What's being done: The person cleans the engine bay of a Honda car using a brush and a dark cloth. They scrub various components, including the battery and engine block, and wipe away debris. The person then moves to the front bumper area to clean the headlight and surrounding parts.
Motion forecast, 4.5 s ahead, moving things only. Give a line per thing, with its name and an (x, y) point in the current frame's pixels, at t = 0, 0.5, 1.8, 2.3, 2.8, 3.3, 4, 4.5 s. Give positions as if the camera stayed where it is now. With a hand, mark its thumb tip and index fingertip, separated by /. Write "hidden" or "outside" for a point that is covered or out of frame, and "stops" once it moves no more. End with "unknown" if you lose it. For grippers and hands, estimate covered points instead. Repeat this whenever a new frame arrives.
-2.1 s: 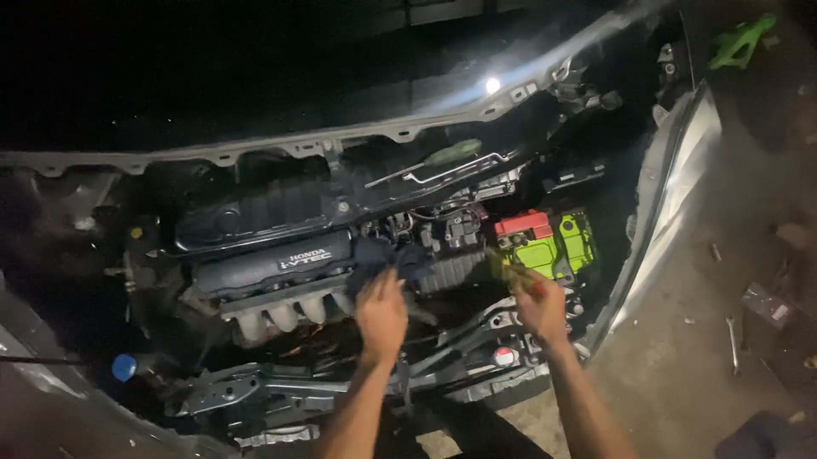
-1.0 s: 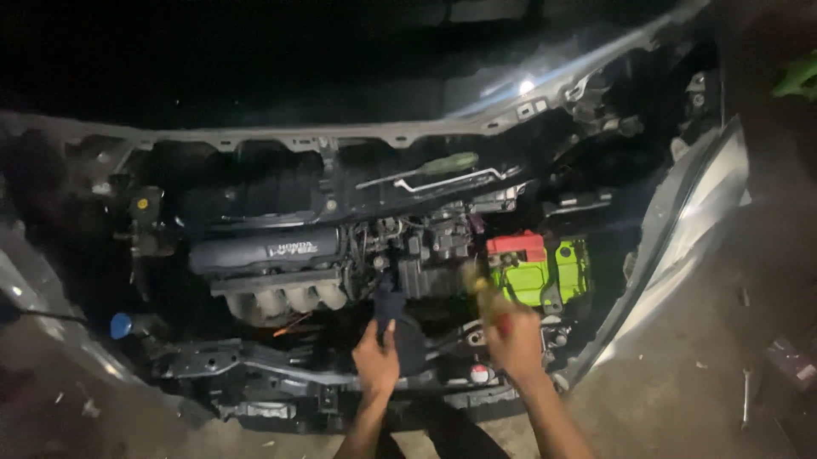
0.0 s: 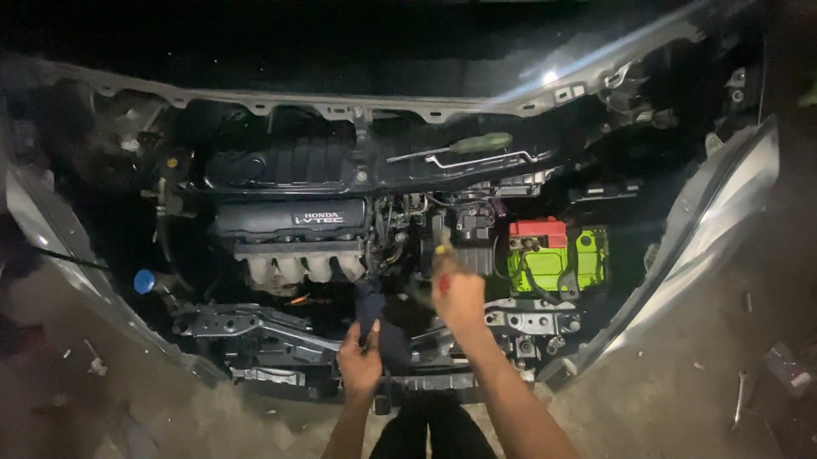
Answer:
dark blue cloth: (380, 329) (374, 328) (440, 243) (439, 241) stops
yellow paintbrush with red handle tip: (444, 261) (462, 254) (565, 232) (569, 216) (575, 242) (614, 221) (555, 238) (562, 206)
left hand: (376, 328)/(363, 323) (367, 326)/(364, 317) (433, 275)/(444, 247) (449, 274)/(440, 243) (450, 276)/(439, 245) (452, 271)/(442, 242) stops
right hand: (441, 278)/(439, 271) (457, 257)/(453, 249) (564, 228)/(564, 224) (569, 219)/(572, 218) (569, 243)/(564, 235) (609, 217)/(615, 218) (561, 232)/(559, 232) (564, 197)/(565, 202)

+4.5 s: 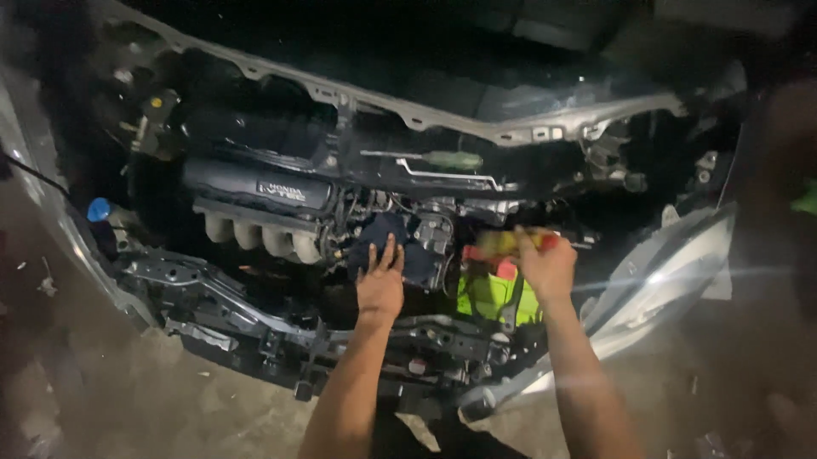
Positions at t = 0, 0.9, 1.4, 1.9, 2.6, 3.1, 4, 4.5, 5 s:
dark blue cloth: (388, 247) (393, 248) (392, 250) (481, 259) (498, 255) (502, 250) (502, 250) (507, 255) (488, 286)
yellow paintbrush with red handle tip: (513, 241) (540, 260) (519, 295) (564, 281) (564, 285) (568, 286) (566, 284) (565, 288) (562, 232)
left hand: (402, 277)/(399, 246) (403, 275)/(400, 245) (403, 274)/(400, 249) (496, 274)/(504, 245) (523, 259)/(513, 248) (532, 280)/(515, 243) (528, 263)/(514, 238) (529, 290)/(524, 263) (503, 316)/(501, 283)
right hand: (516, 232)/(518, 239) (538, 265)/(549, 267) (516, 300)/(513, 286) (568, 316)/(569, 292) (557, 302)/(564, 288) (555, 302)/(564, 287) (564, 304)/(565, 289) (560, 307)/(565, 291) (568, 237)/(576, 226)

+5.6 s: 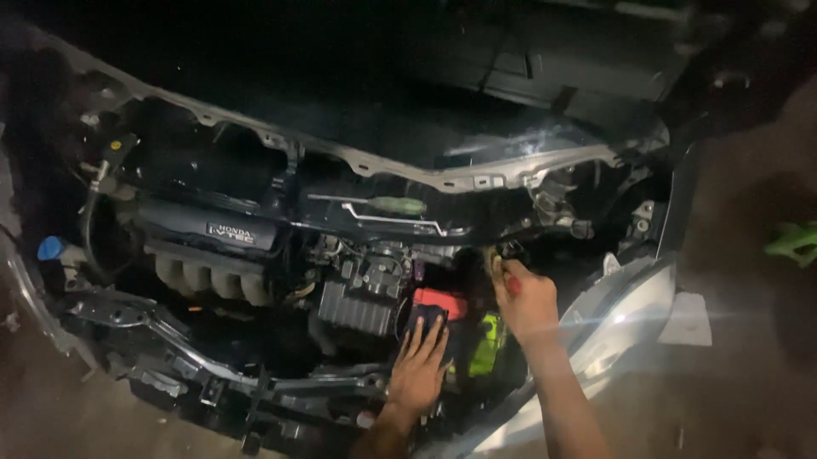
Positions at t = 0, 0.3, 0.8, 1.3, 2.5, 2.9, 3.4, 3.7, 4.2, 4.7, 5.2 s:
dark blue cloth: (434, 331) (444, 296) (494, 270) (493, 281) (484, 264) (500, 266) (501, 259) (510, 258) (448, 296) stops
yellow paintbrush with red handle tip: (502, 272) (553, 302) (555, 301) (551, 303) (548, 304) (549, 304) (549, 303) (550, 303) (539, 281) (533, 279) (545, 274)
left hand: (450, 364)/(447, 330) (441, 326)/(430, 309) (507, 302)/(493, 267) (504, 311)/(494, 274) (482, 285)/(469, 270) (521, 286)/(502, 255) (512, 274)/(503, 261) (508, 289)/(508, 258) (434, 319)/(439, 280) stops
right hand: (496, 270)/(498, 271) (562, 306)/(569, 348) (558, 313)/(566, 312) (555, 315)/(558, 314) (551, 315)/(560, 308) (552, 316)/(558, 308) (552, 315)/(558, 316) (553, 315)/(558, 312) (540, 280)/(554, 281) (532, 277)/(539, 270) (538, 278)/(545, 281)

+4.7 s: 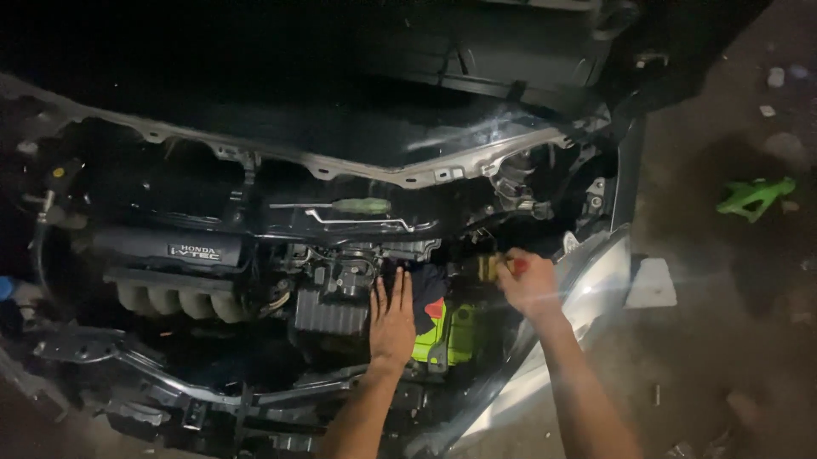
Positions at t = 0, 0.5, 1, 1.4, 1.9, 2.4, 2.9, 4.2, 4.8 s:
dark blue cloth: (419, 291) (418, 290) (496, 234) (480, 269) (483, 269) (477, 263) (485, 256) (480, 266) (475, 270)
yellow paintbrush with red handle tip: (499, 266) (509, 261) (537, 273) (578, 249) (559, 235) stops
left hand: (409, 314)/(407, 275) (409, 312)/(406, 273) (484, 255)/(480, 234) (485, 295)/(493, 262) (493, 294)/(492, 262) (512, 279)/(512, 257) (501, 276)/(508, 269) (502, 279)/(492, 258) (447, 285)/(472, 245)
right hand: (497, 265)/(504, 257) (502, 265)/(510, 267) (532, 275)/(537, 280) (598, 259)/(587, 256) (545, 243)/(564, 235) (545, 245)/(562, 237) stops

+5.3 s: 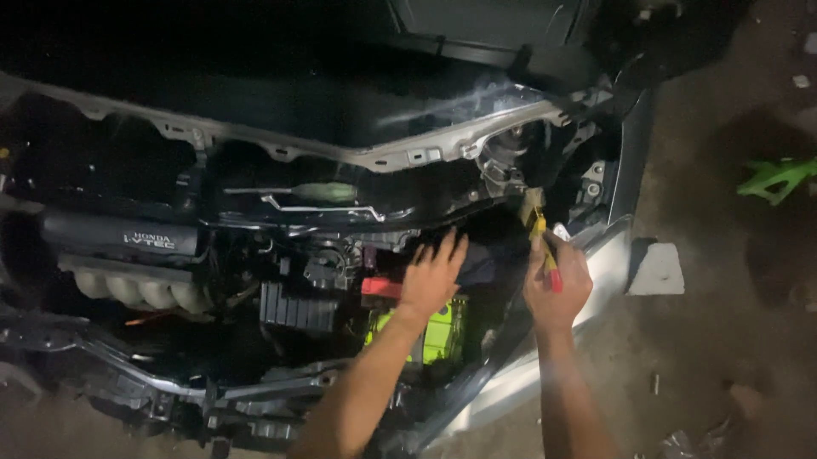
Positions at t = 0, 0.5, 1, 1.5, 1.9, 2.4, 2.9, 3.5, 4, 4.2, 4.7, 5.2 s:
dark blue cloth: (460, 263) (465, 276) (459, 267) (413, 364) (409, 371) (409, 368) (410, 371) (369, 352) (358, 354) (357, 345) (345, 318) (424, 323)
yellow paintbrush with red handle tip: (540, 235) (542, 236) (541, 235) (524, 239) (464, 301) (429, 306) (484, 300) (460, 312) (454, 337) (452, 332) (459, 345) (501, 314)
left hand: (454, 286)/(464, 239) (480, 280)/(496, 266) (479, 289)/(501, 281) (384, 373)/(417, 341) (401, 394)/(409, 341) (402, 395)/(409, 341) (396, 394)/(408, 339) (366, 374)/(350, 352) (362, 361)/(357, 354) (355, 362)/(358, 360) (348, 342)/(343, 368) (440, 356)/(438, 330)
right hand: (535, 239)/(545, 238) (539, 239)/(546, 239) (540, 237)/(547, 237) (535, 243)/(535, 238) (468, 305)/(464, 311) (429, 325)/(418, 300) (479, 305)/(477, 297) (454, 310)/(458, 324) (450, 337)/(449, 349) (450, 335)/(450, 347) (457, 352)/(460, 371) (505, 315)/(504, 322)

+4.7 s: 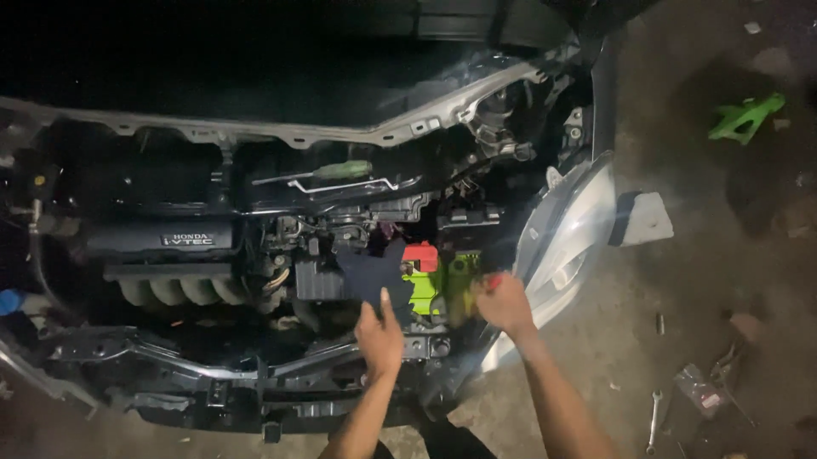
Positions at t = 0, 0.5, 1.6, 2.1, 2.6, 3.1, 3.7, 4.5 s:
dark blue cloth: (377, 278) (445, 276) (426, 290) (426, 294) (401, 325) (345, 330) (343, 324) (422, 285)
yellow paintbrush with red handle tip: (480, 286) (513, 246) (507, 250) (507, 250) (472, 276) (470, 290) (430, 284) (522, 332)
left hand: (383, 297)/(381, 322) (464, 302)/(458, 281) (428, 309)/(423, 287) (426, 327)/(425, 298) (390, 354)/(383, 338) (342, 350)/(327, 353) (342, 348)/(346, 355) (439, 315)/(426, 288)
right hand: (479, 292)/(485, 308) (516, 247)/(516, 254) (514, 251)/(515, 255) (516, 253)/(514, 251) (473, 272)/(481, 292) (470, 287)/(466, 295) (428, 276)/(432, 276) (530, 320)/(522, 324)

